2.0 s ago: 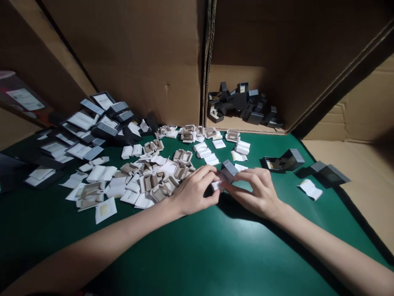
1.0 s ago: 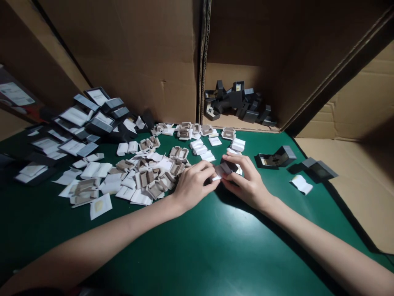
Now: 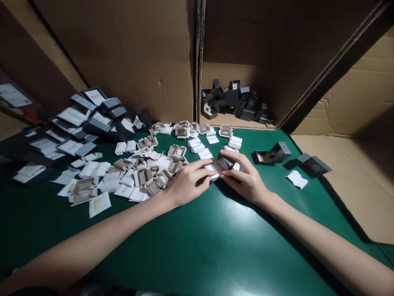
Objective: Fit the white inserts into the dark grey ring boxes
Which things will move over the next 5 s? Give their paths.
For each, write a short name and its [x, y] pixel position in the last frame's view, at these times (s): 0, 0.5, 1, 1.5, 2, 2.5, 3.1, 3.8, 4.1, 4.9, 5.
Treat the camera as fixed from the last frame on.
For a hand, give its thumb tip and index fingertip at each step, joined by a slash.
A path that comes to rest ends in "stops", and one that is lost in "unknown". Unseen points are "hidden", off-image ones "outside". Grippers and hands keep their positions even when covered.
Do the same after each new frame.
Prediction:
dark grey ring box: [222, 167] [222, 167] [222, 166] [219, 163] [220, 162] [221, 163] [222, 164] [213, 157] [214, 159] [220, 168] [220, 168]
white ring cushion insert: [213, 172] [216, 172] [218, 174] [216, 169] [217, 171] [219, 172] [221, 176] [214, 166] [214, 167] [222, 172] [222, 172]
left hand: [210, 177]/[217, 175] [213, 176]/[217, 177] [216, 176]/[216, 179] [219, 188]/[229, 183] [212, 178]/[221, 176] [214, 179]/[221, 177] [217, 180]/[223, 176] [210, 172]/[211, 170] [211, 174]/[212, 170] [210, 180]/[221, 172] [210, 180]/[221, 172]
right hand: [225, 176]/[223, 177] [225, 174]/[224, 176] [225, 173]/[223, 176] [227, 170]/[222, 168] [225, 171]/[222, 166] [226, 169]/[222, 166] [226, 170]/[225, 169] [232, 169]/[228, 162] [232, 168]/[226, 161] [235, 166]/[245, 168] [233, 167]/[241, 169]

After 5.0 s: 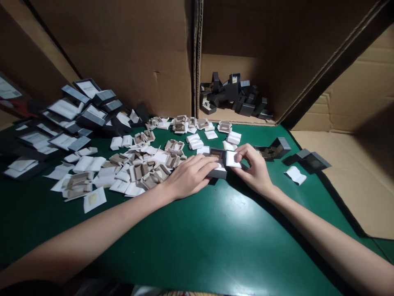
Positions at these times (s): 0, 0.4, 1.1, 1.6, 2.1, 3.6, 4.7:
dark grey ring box: [217, 164] [218, 165] [223, 171] [225, 174] [228, 179] [154, 109] [104, 113]
white ring cushion insert: [220, 168] [221, 169] [225, 176] [227, 178] [228, 184] hidden [105, 120]
flat white lid insert: [233, 159] [229, 156] [223, 164] [222, 165] [227, 169] [140, 116] hidden
left hand: [208, 176]/[218, 167] [207, 176]/[218, 169] [211, 180]/[223, 175] [215, 181]/[226, 178] [215, 186]/[226, 181] [142, 108]/[153, 101] [95, 114]/[94, 101]
right hand: [231, 163]/[239, 164] [236, 159]/[232, 149] [232, 163]/[233, 165] [229, 163]/[231, 160] [227, 165]/[225, 162] [234, 163]/[231, 164] [233, 170]/[233, 169]

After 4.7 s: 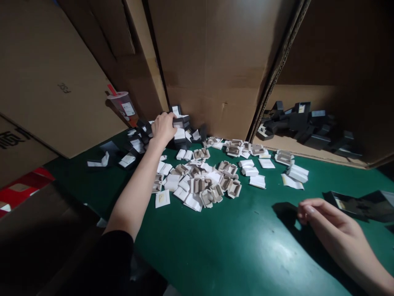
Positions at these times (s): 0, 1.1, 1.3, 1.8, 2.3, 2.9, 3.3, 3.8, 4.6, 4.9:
dark grey ring box: [364, 206] [364, 206] [364, 206] [364, 206] [364, 206] [364, 206] [344, 191] [324, 190] [330, 187] [330, 187]
white ring cushion insert: hidden hidden hidden hidden [212, 153] [285, 257] [261, 206] [274, 214] [278, 235] [258, 214]
white ring cushion insert: hidden [205, 153] [205, 153] [209, 154] [231, 177] [309, 261] [276, 202] [284, 202] [283, 215] [270, 198]
left hand: [176, 128]/[177, 118] [201, 161]/[207, 150] [202, 161]/[209, 149] [205, 158]/[212, 150] [217, 160]/[219, 151] [304, 283]/[342, 271] [267, 189]/[287, 208] [274, 194]/[291, 206] [287, 219]/[289, 208] [274, 200]/[283, 190]
right hand: [306, 211]/[303, 209] [307, 211]/[303, 208] [305, 211]/[301, 209] [305, 210]/[300, 209] [308, 206]/[303, 206] [319, 199]/[316, 200] [311, 200]/[306, 202] [313, 214]/[309, 206] [306, 225]/[296, 210] [292, 214]/[285, 210]

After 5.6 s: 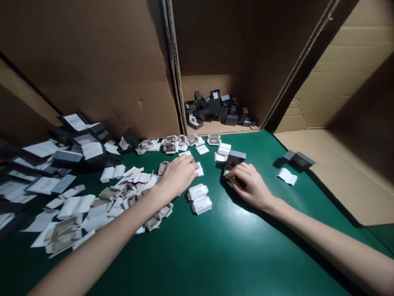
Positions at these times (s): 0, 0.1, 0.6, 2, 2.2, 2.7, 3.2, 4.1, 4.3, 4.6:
dark grey ring box: [234, 164] [229, 167] [224, 170] [217, 174] [217, 176] [216, 174] [216, 180] stops
flat white lid insert: [198, 169] [198, 169] [204, 173] [216, 175] [216, 176] [216, 174] [215, 179] [219, 175] [223, 171] [219, 177]
left hand: [197, 172]/[197, 171] [197, 171]/[197, 172] [201, 170]/[205, 171] [207, 168]/[212, 167] [206, 171]/[213, 159] [199, 173]/[212, 163] [210, 175]/[223, 163] [210, 174]/[216, 161] stops
right hand: [232, 180]/[228, 181] [230, 184]/[225, 186] [229, 187]/[223, 189] [235, 184]/[227, 186] [233, 188]/[224, 185] [227, 190]/[220, 180] [223, 199]/[218, 198] [229, 189]/[223, 184] [229, 199]/[226, 188] [224, 208]/[221, 193]

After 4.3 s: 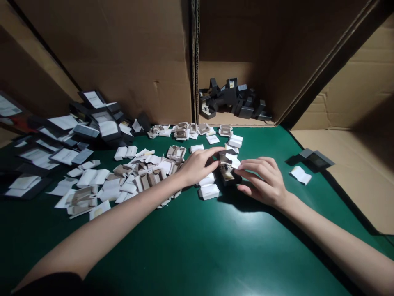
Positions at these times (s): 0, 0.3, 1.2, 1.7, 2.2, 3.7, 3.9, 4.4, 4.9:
dark grey ring box: [227, 167] [228, 168] [229, 168] [229, 168] [230, 169] [230, 168] [230, 168] [230, 167] [232, 161]
flat white lid insert: [233, 160] [227, 166] [225, 168] [225, 168] [228, 172] [226, 173] [226, 173] [227, 171] [231, 165]
left hand: [219, 161]/[227, 149] [220, 163]/[227, 151] [221, 164]/[229, 152] [221, 165]/[229, 152] [221, 165]/[230, 153] [222, 166]/[231, 153] [221, 165]/[231, 153] [220, 164]/[230, 150] [214, 183]/[213, 172]
right hand: [238, 187]/[235, 175] [231, 195]/[229, 181] [234, 192]/[228, 182] [234, 195]/[227, 184] [231, 190]/[232, 186] [227, 185]/[229, 180] [227, 186]/[228, 180] [229, 186]/[228, 180] [234, 178]/[231, 172]

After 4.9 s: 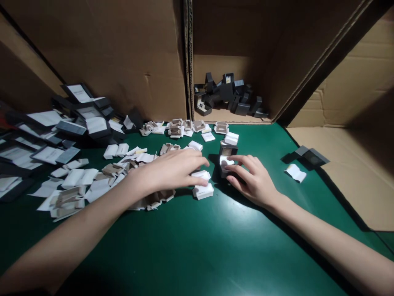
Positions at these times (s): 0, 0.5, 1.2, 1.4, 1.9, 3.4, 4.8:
white ring cushion insert: [204, 192] [209, 186] [212, 176] [216, 177] [225, 177] [230, 168] [219, 174]
white ring cushion insert: [202, 177] [210, 176] [214, 170] [219, 168] [225, 169] [180, 168] [180, 168]
left hand: [208, 182]/[207, 171] [207, 189]/[204, 180] [208, 179]/[211, 173] [215, 180]/[216, 171] [222, 184]/[224, 170] [216, 177]/[225, 176] [224, 180]/[224, 170]
right hand: [229, 177]/[226, 171] [230, 176]/[228, 174] [230, 178]/[225, 177] [231, 176]/[229, 174] [235, 174]/[236, 173] [234, 178]/[231, 168] [233, 175]/[229, 172]

